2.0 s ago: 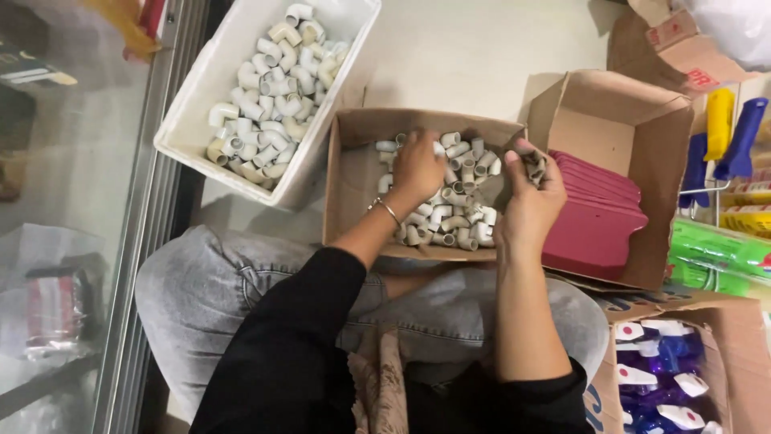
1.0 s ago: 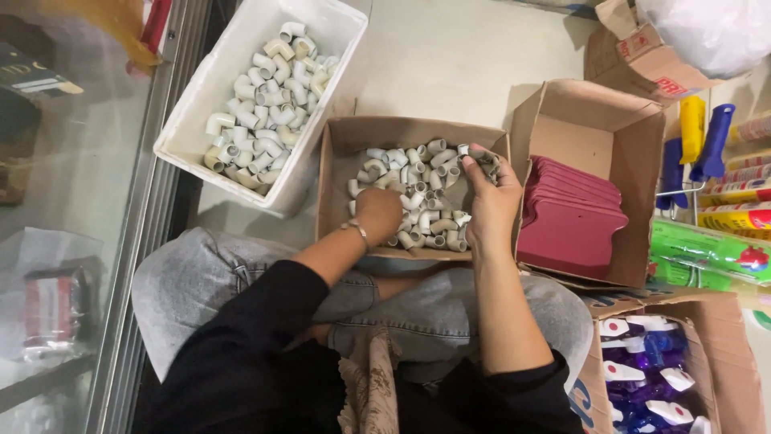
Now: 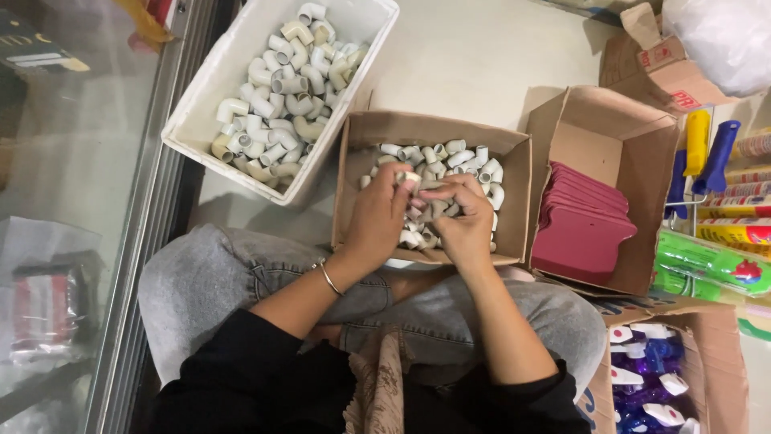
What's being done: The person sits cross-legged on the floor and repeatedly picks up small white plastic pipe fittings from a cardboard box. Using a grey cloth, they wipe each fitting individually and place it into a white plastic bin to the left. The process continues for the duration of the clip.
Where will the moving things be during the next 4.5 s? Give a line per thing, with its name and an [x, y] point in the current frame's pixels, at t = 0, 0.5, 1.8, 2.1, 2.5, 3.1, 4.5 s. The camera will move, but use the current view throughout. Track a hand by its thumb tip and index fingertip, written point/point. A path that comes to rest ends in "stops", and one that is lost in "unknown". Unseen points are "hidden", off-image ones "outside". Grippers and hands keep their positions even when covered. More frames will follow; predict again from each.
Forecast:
grey cloth: [438, 199] [443, 215] [448, 204] [492, 180] [497, 177] [430, 180] [428, 210]
cream plastic elbow fitting: [408, 178] [430, 181] [416, 180] [312, 74] hidden hidden hidden
left hand: [407, 180]/[408, 172] [423, 188]/[420, 174] [406, 171]/[410, 168] [333, 73]/[312, 49] [381, 196]/[378, 193] [417, 197]/[410, 176] [415, 178]/[410, 163]
right hand: [414, 203]/[425, 192] [433, 185]/[438, 174] [448, 178]/[447, 179] [467, 176]/[479, 165] [477, 177]/[489, 161] [428, 190]/[416, 166] [424, 194]/[424, 179]

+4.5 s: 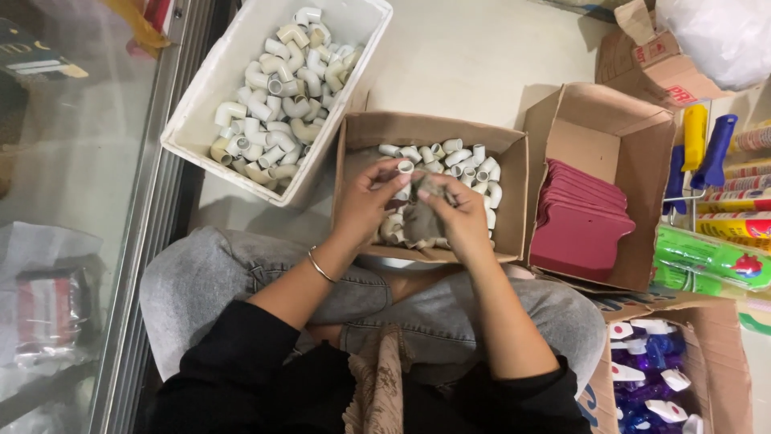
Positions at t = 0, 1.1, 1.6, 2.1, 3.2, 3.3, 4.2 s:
grey cloth: [425, 209] [441, 196] [487, 172] [479, 186] [449, 198] [447, 200] [444, 204]
white plastic elbow fitting: hidden hidden [369, 211] hidden [424, 185] [423, 185] [424, 192]
left hand: [412, 177]/[406, 162] [423, 191]/[418, 181] [370, 131]/[365, 114] [387, 202]/[384, 198] [421, 192]/[415, 162] [421, 190]/[414, 162] [421, 177]/[421, 190]
right hand: [420, 193]/[420, 178] [424, 192]/[429, 177] [465, 178]/[483, 153] [478, 168]/[481, 153] [423, 201]/[431, 172] [421, 201]/[430, 177] [421, 199]/[432, 170]

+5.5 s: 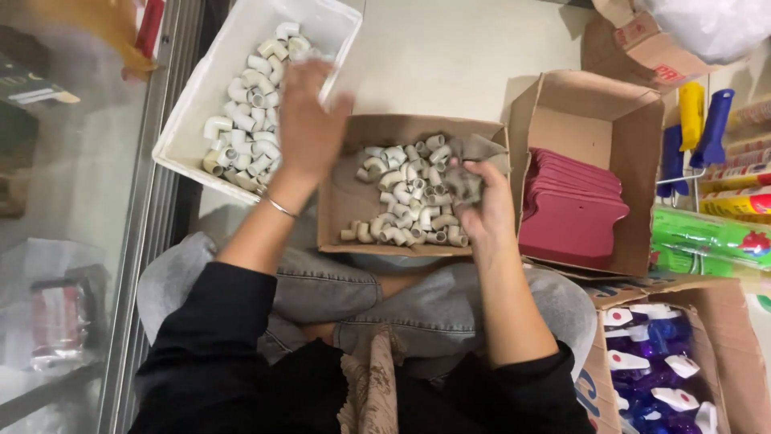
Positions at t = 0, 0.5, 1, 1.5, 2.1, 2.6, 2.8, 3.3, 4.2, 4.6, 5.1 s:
grey cloth: [473, 169] [474, 167] [473, 166] [453, 170] [439, 173] [425, 176] [434, 174] [492, 168] [408, 193] [415, 187] [417, 191]
left hand: [348, 101]/[338, 77] [361, 232]/[357, 231] [368, 210]/[366, 203] [406, 156]/[400, 153] [448, 200]/[441, 189] [428, 173]/[418, 164] [432, 185]/[426, 170] [396, 172]/[389, 174] [400, 185]/[389, 177] [400, 182]/[399, 182] [393, 169]/[398, 173]
right hand: [465, 165]/[468, 155] [498, 155]/[456, 138] [495, 144]/[460, 136] [467, 148]/[454, 136] [451, 155]/[444, 152] [442, 161]/[440, 153] [453, 154]/[444, 150] [508, 143]/[501, 134] [395, 173]/[395, 162] [394, 188]/[416, 177] [401, 188]/[416, 173]

